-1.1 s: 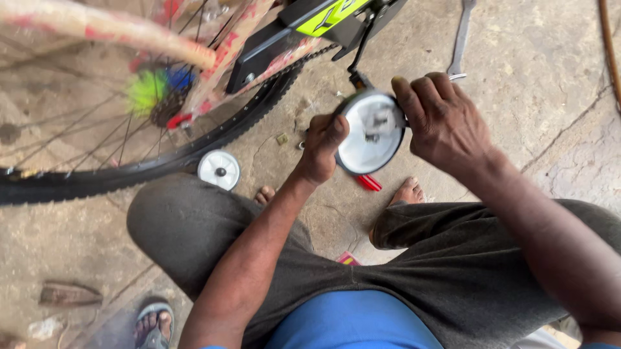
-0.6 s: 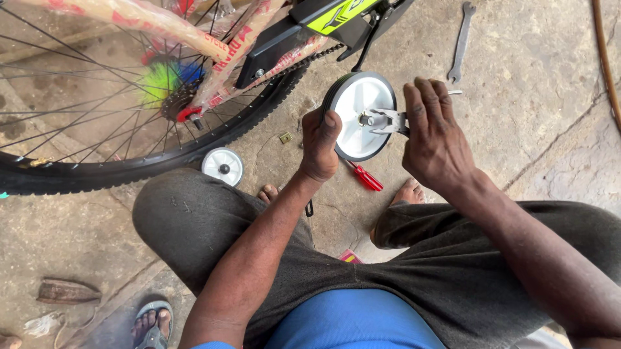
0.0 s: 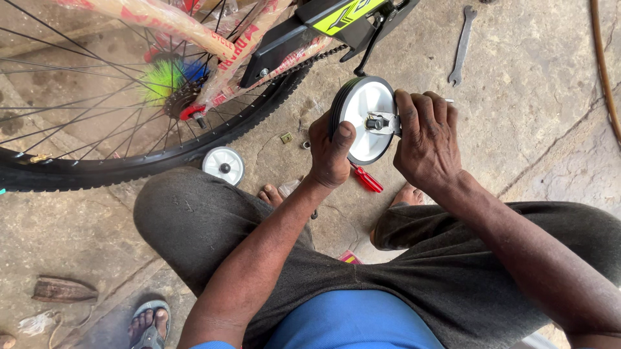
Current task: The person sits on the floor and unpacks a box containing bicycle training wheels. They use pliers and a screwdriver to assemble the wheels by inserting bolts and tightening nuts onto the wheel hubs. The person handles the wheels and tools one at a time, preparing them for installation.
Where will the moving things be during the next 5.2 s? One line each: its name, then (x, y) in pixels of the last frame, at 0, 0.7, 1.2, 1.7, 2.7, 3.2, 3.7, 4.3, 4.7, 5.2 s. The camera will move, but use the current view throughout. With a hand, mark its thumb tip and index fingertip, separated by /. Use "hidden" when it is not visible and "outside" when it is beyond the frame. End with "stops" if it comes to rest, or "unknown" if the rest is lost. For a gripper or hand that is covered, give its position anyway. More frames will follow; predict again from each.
white training wheel with black tire: (365, 121) (357, 116) (357, 122) (308, 111) (317, 112) (325, 111) (327, 114) (327, 114) (327, 113) (326, 123)
metal pliers: (402, 123) (396, 123) (394, 136) (341, 178) (317, 201) stops
small black axle fitting: hidden hidden hidden hidden (364, 123) (338, 118) (338, 119) (338, 118) (336, 119) (332, 129)
left hand: (347, 127)/(365, 111) (344, 129)/(357, 102) (357, 142)/(361, 107) (298, 101)/(309, 92) (306, 85)/(313, 110) (314, 91)/(327, 107) (318, 97)/(327, 110) (318, 97)/(328, 110) (318, 97)/(328, 109) (320, 105)/(327, 119)
right hand: (409, 129)/(399, 92) (406, 127)/(392, 93) (399, 136)/(387, 118) (342, 184)/(344, 180) (356, 132)/(358, 122) (327, 129)/(335, 108) (335, 130)/(339, 110) (334, 130)/(338, 112) (332, 131)/(336, 113) (335, 136)/(334, 122)

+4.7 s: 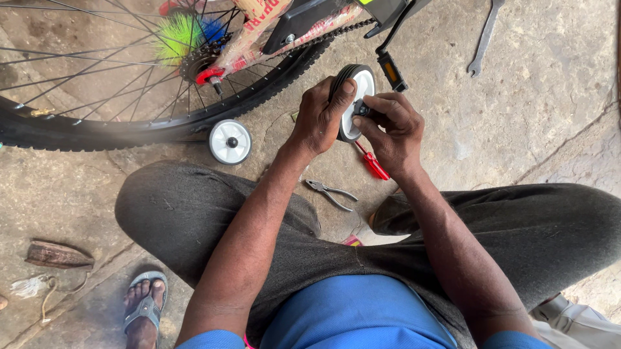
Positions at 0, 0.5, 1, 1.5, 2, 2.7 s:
left hand: (348, 84)/(352, 98) (350, 93)/(351, 108) stops

